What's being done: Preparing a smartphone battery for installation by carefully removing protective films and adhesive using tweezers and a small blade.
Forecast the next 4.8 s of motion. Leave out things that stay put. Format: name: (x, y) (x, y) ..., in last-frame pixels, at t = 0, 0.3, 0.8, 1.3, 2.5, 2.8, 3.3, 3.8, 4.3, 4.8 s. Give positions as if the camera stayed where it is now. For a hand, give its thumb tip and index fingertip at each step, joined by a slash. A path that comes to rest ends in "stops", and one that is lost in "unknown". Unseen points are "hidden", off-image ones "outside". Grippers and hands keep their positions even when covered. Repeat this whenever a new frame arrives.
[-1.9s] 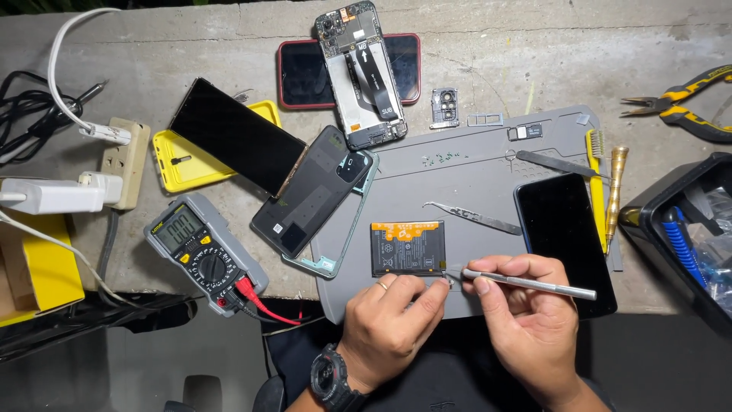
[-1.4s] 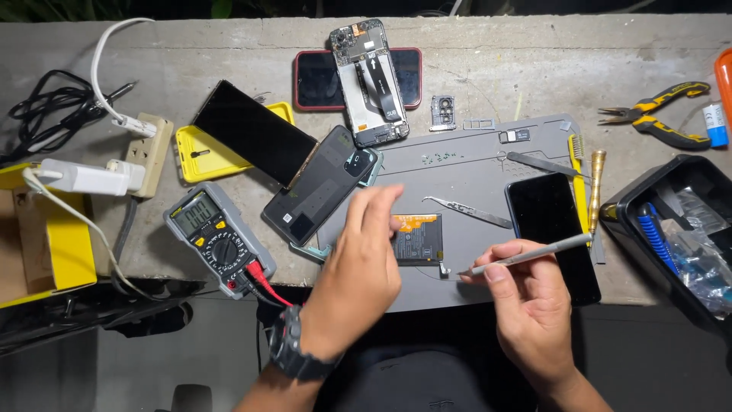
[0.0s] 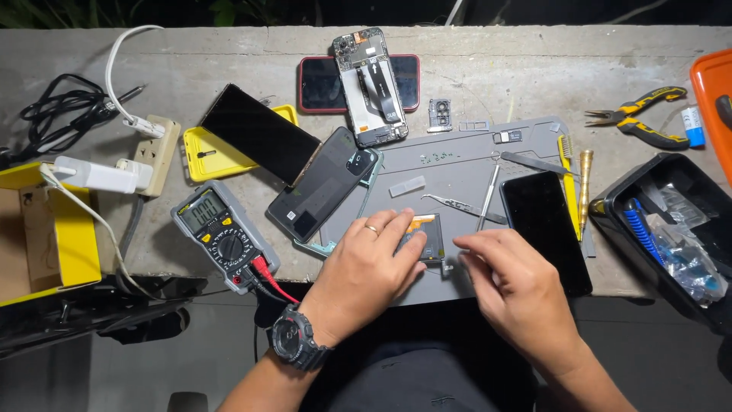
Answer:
black phone battery with orange tab: (416, 238) (426, 250) (415, 301) (405, 308) (434, 313) (437, 313) (443, 314) (449, 315) (447, 309) (418, 309)
left hand: (424, 260)/(420, 233) (415, 245)/(417, 245) (401, 279)/(408, 290) (400, 269)/(406, 276) (415, 278)/(414, 291) (416, 278)/(417, 293) (421, 282)/(423, 294) (424, 285)/(426, 296) (407, 283)/(401, 267) (420, 292)/(412, 251)
right hand: (467, 257)/(458, 243) (471, 259)/(470, 232) (439, 279)/(430, 264) (430, 282)/(417, 275) (431, 306)/(415, 269) (436, 304)/(415, 270) (442, 302)/(416, 271) (452, 300)/(421, 271) (467, 289)/(426, 263) (440, 285)/(428, 261)

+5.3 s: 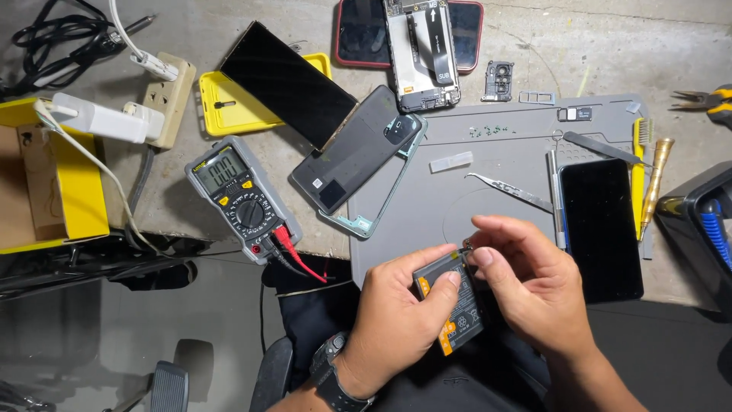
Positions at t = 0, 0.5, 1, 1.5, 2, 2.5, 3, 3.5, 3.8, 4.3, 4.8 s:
black phone battery with orange tab: (451, 302) (450, 301) (455, 302) (456, 303) (456, 303) (453, 300) (451, 299) (447, 295) (436, 287) (426, 286) (426, 289)
left hand: (455, 276)/(456, 247) (454, 272)/(455, 246) (458, 275)/(458, 242) (460, 275)/(458, 241) (459, 276)/(458, 241) (457, 275)/(456, 241) (454, 274)/(454, 241) (451, 273)/(454, 243) (443, 267)/(445, 251) (433, 265)/(431, 255) (431, 264)/(426, 254)
right hand: (478, 253)/(475, 223) (475, 248)/(468, 235) (476, 249)/(472, 240) (477, 250)/(474, 241) (478, 249)/(475, 241) (480, 247)/(475, 237) (476, 248)/(469, 239) (477, 247)/(471, 239) (479, 245)/(473, 235) (479, 254)/(475, 242) (500, 240)/(498, 232)

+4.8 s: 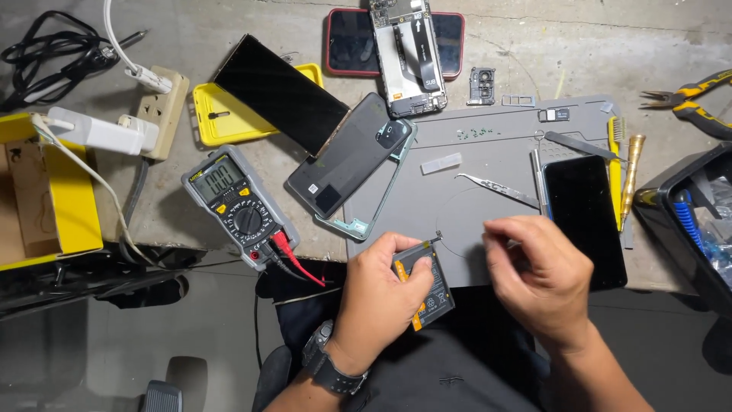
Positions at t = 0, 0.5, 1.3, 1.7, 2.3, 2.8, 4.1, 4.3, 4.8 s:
black phone battery with orange tab: (422, 286) (428, 281) (456, 235) (443, 222) stops
silver craft knife: (539, 192) (539, 192) (537, 185) (535, 183) (557, 176) (565, 255) (555, 254) stops
left hand: (425, 262)/(420, 252) (434, 261)/(442, 252) (462, 218)/(476, 206) (463, 255)/(472, 242) (449, 261)/(474, 248) (450, 262)/(474, 248) (465, 265)/(477, 248) stops
right hand: (491, 235)/(488, 227) (567, 189)/(564, 189) (536, 176)/(535, 172) (532, 175)/(530, 164) (561, 184)/(551, 168) (545, 254)/(557, 243) (508, 251)/(529, 242) stops

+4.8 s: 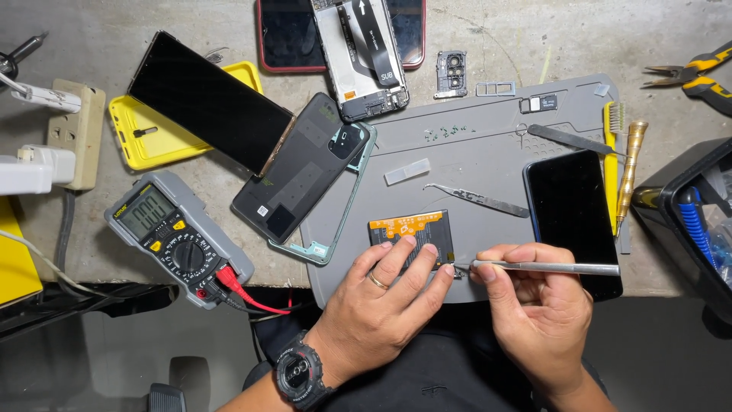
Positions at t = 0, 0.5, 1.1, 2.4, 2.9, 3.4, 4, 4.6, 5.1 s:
black phone battery with orange tab: (411, 240) (411, 241) (411, 239) (411, 240) (410, 241) (410, 240) (414, 240) (405, 257) (404, 256)
silver craft knife: (539, 267) (539, 266) (538, 267) (538, 271) (538, 272) (539, 272) (551, 262) (534, 236) (524, 225)
left hand: (428, 295)/(448, 271) (428, 296)/(447, 271) (428, 295)/(447, 271) (426, 296)/(447, 271) (428, 295)/(447, 270) (428, 294)/(447, 272) (434, 270)/(450, 237) (427, 267)/(425, 253) (416, 275)/(439, 266)
right hand: (488, 267)/(512, 259) (488, 266)/(512, 259) (488, 265)/(512, 260) (489, 268)/(513, 264) (489, 268)/(512, 265) (490, 268)/(515, 266) (499, 267)/(528, 254) (487, 251)/(518, 215) (481, 243)/(513, 212)

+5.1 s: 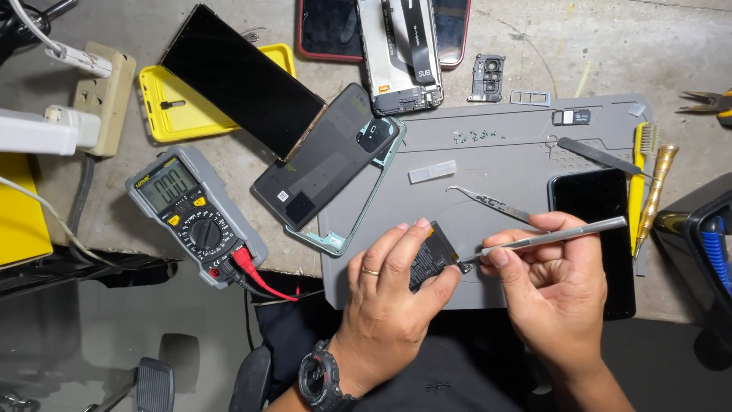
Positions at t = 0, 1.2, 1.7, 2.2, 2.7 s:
right hand: (499, 251)/(534, 224) (496, 254)/(529, 239) stops

